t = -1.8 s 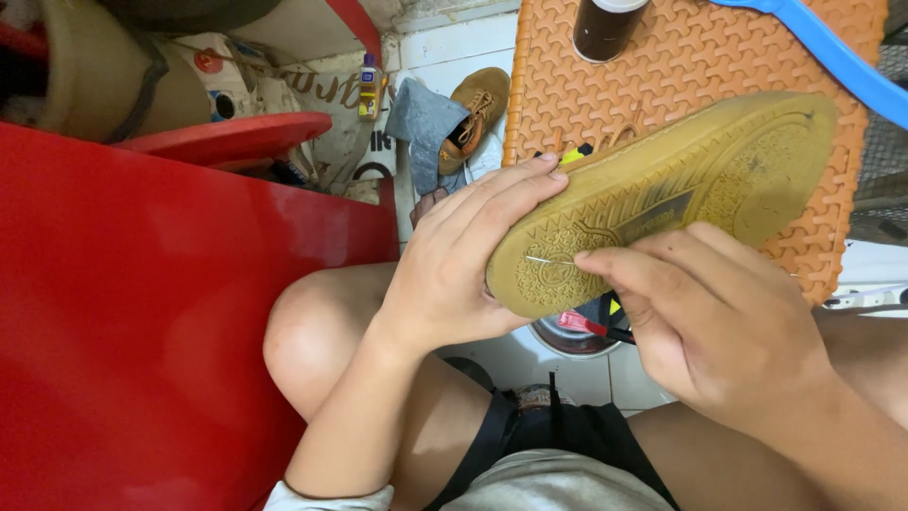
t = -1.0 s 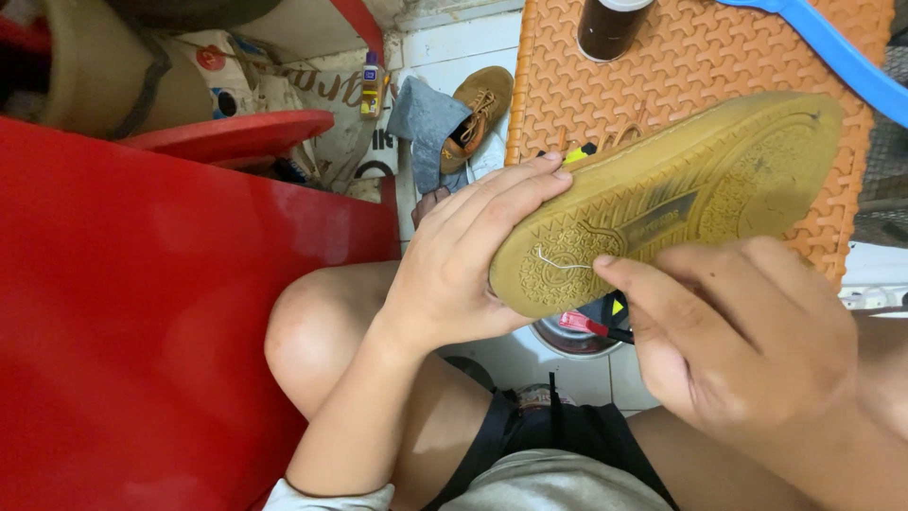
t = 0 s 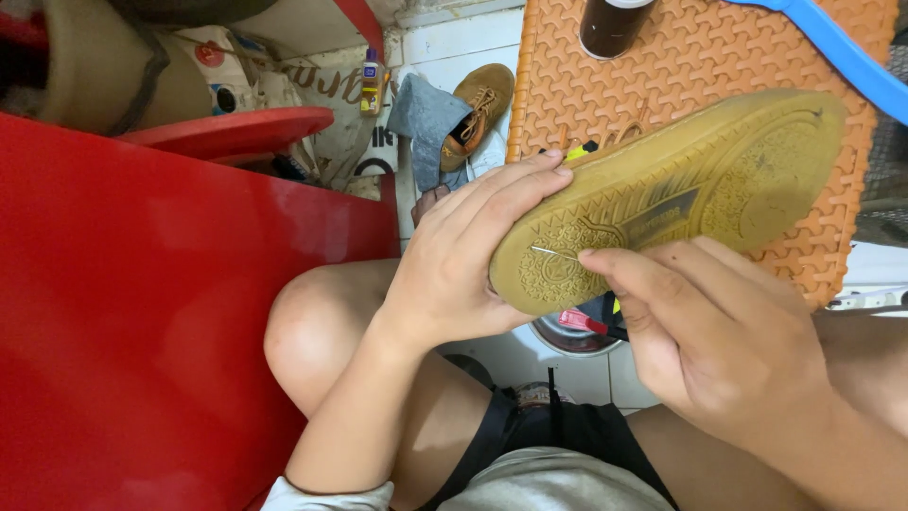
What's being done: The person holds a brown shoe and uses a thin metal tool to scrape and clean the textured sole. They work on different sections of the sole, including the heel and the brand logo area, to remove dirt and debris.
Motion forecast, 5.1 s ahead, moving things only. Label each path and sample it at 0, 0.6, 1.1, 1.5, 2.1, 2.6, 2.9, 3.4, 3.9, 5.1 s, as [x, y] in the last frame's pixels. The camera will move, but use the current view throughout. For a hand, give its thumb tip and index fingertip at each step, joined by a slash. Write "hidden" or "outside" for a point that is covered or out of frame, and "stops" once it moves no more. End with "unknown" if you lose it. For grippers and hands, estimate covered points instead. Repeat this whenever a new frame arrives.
thin metal pick: [602, 265] [620, 268] [615, 261] [622, 260] [621, 260] [609, 267] [603, 271] [601, 269] [625, 259] [613, 245]
left hand: [582, 283]/[563, 179] [581, 284]/[564, 183] [548, 249]/[543, 224] [437, 201]/[472, 213] [455, 179]/[452, 152] [491, 197]/[516, 184] [492, 199]/[517, 185] [490, 197]/[515, 183] [494, 205]/[505, 166] [461, 197]/[470, 178]
right hand: [636, 271]/[592, 256] [632, 274]/[605, 257] [619, 272]/[597, 252] [629, 268]/[607, 244] [624, 271]/[599, 249] [615, 277]/[592, 255] [620, 281]/[592, 260] [635, 280]/[593, 260] [639, 265]/[609, 244] [607, 257]/[590, 231]

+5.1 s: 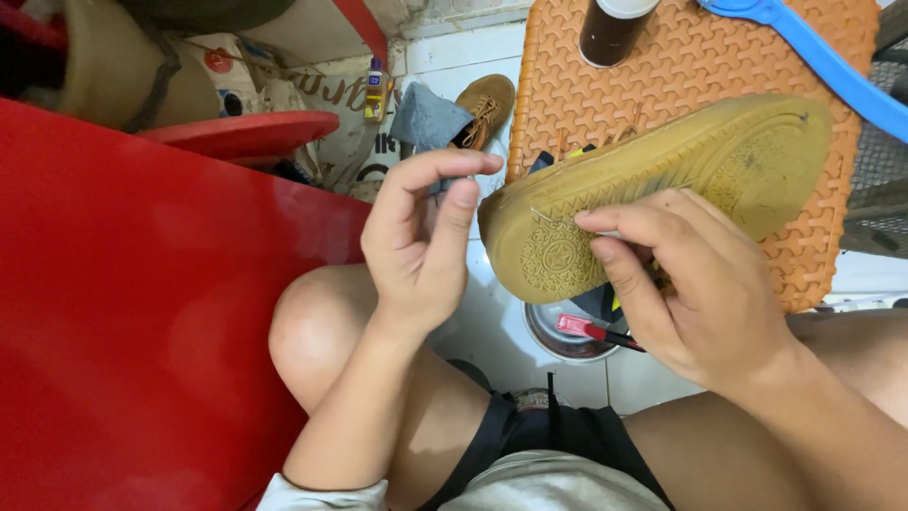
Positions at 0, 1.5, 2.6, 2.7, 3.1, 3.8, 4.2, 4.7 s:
thin metal pick: [607, 233] [610, 248] [606, 254] [606, 252] [607, 246] [598, 246] stops
left hand: [465, 184]/[474, 167] [540, 235]/[523, 195] [507, 198]/[513, 178] stops
right hand: [602, 245]/[586, 220] [606, 260]/[591, 231] [612, 262]/[592, 243] [612, 259]/[593, 240] [626, 249]/[596, 234] [625, 253]/[584, 241] [622, 264]/[586, 241] [625, 253]/[586, 243]

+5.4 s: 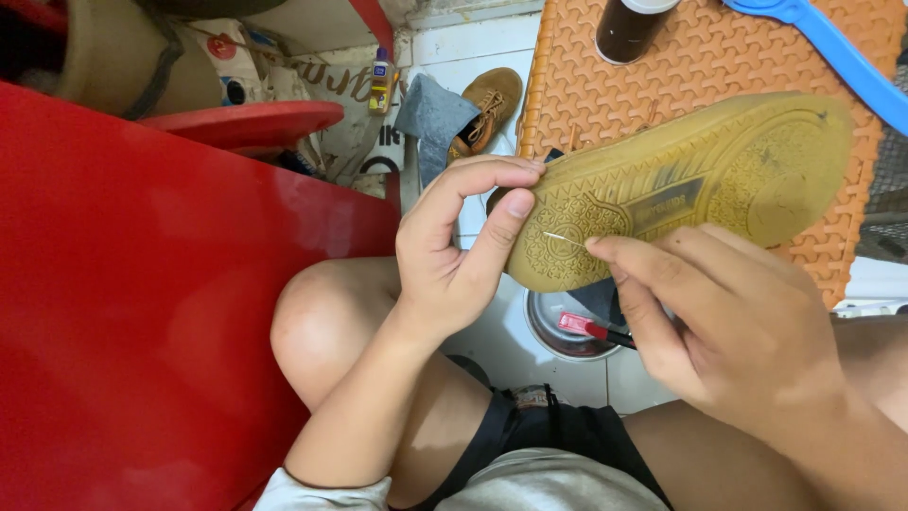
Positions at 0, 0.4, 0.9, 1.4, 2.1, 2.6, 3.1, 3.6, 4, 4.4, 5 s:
thin metal pick: [613, 254] [609, 259] [626, 240] [638, 237] [706, 248] [686, 276] [690, 274] [686, 270] [684, 274] [684, 268] [679, 275]
left hand: [523, 195]/[529, 180] [523, 195]/[531, 182] [545, 227]/[547, 199] [543, 224]/[545, 183] [528, 216]/[528, 206] [508, 184]/[510, 175] [503, 180]/[506, 162] [511, 188]/[513, 173] stops
right hand: [634, 262]/[601, 246] [629, 265]/[594, 248] [631, 245]/[608, 227] [639, 246]/[620, 226] [714, 257]/[688, 238] [699, 297]/[680, 266] [702, 292]/[688, 264] [699, 285]/[682, 259] [699, 295]/[675, 265] [701, 285]/[678, 255] [694, 292]/[668, 264]

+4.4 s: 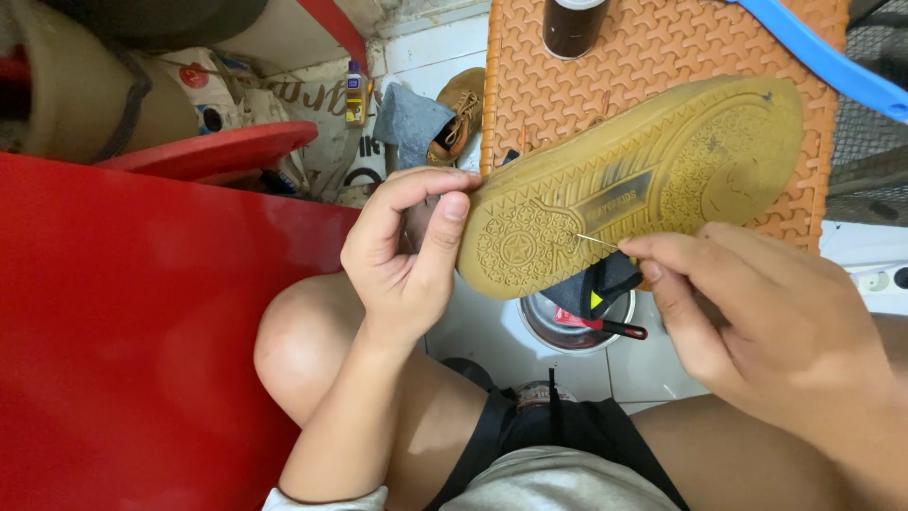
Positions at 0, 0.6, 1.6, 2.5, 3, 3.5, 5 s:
thin metal pick: [643, 257] [638, 265] [577, 289] [621, 276] [609, 277] [616, 274] [621, 261]
left hand: [459, 196]/[461, 183] [457, 196]/[461, 185] [495, 276]/[501, 261] [461, 205]/[468, 191] stops
right hand: [660, 273]/[636, 245] [653, 280]/[627, 255] [587, 290]/[564, 273] [637, 269]/[610, 266] [637, 283]/[598, 269] [638, 279]/[608, 263] [636, 269]/[612, 252]

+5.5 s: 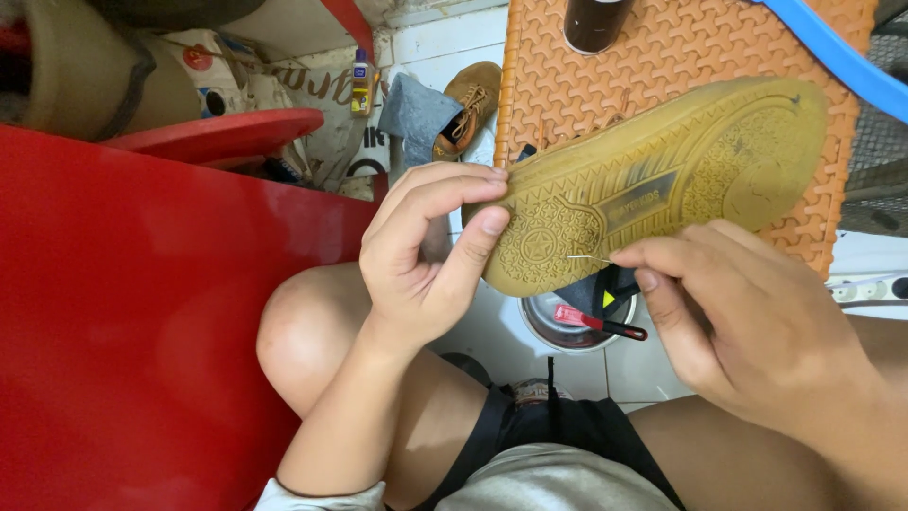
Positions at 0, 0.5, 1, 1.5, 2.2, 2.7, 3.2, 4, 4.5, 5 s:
thin metal pick: [636, 265] [631, 276] [629, 279] [630, 275] [628, 268] [596, 302] [632, 270] [627, 273] [626, 262] [625, 263]
right hand: [643, 281]/[624, 257] [646, 280]/[617, 266] [648, 282]/[620, 268] [649, 277]/[619, 261] [644, 282]/[615, 260] [607, 314]/[578, 299] [637, 278]/[617, 264] [632, 278]/[612, 265] [647, 265]/[611, 257] [646, 265]/[612, 258]

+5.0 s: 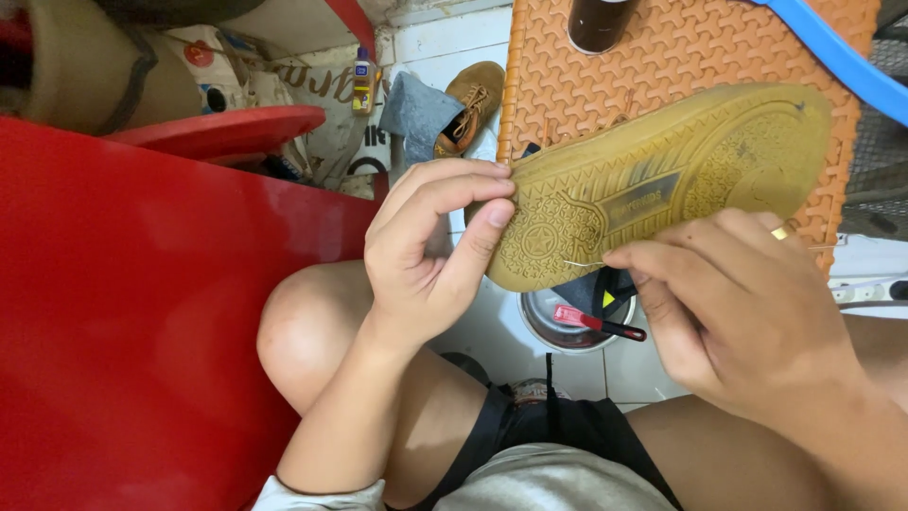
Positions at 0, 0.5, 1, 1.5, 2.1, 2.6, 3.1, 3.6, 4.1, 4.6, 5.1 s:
thin metal pick: [629, 263] [628, 260] [632, 255] [638, 255] [637, 253] [630, 265] [657, 234] [664, 241] [653, 249] [651, 234] [649, 234]
left hand: [503, 201]/[505, 191] [498, 201]/[502, 188] [503, 201]/[504, 190] [503, 201]/[505, 191] [506, 226]/[508, 197] [514, 257]/[523, 240] [491, 220]/[493, 191] [476, 200]/[484, 186] [495, 209]/[499, 189] [500, 208]/[505, 197] [502, 208]/[506, 196]
right hand: [649, 265]/[615, 257] [641, 258]/[610, 252] [641, 255]/[616, 247] [645, 255]/[624, 248] [642, 262]/[622, 244] [629, 271]/[616, 259] [659, 249]/[638, 215] [665, 258]/[646, 223] [663, 265]/[636, 227] [661, 249]/[629, 217] [663, 244]/[628, 215]

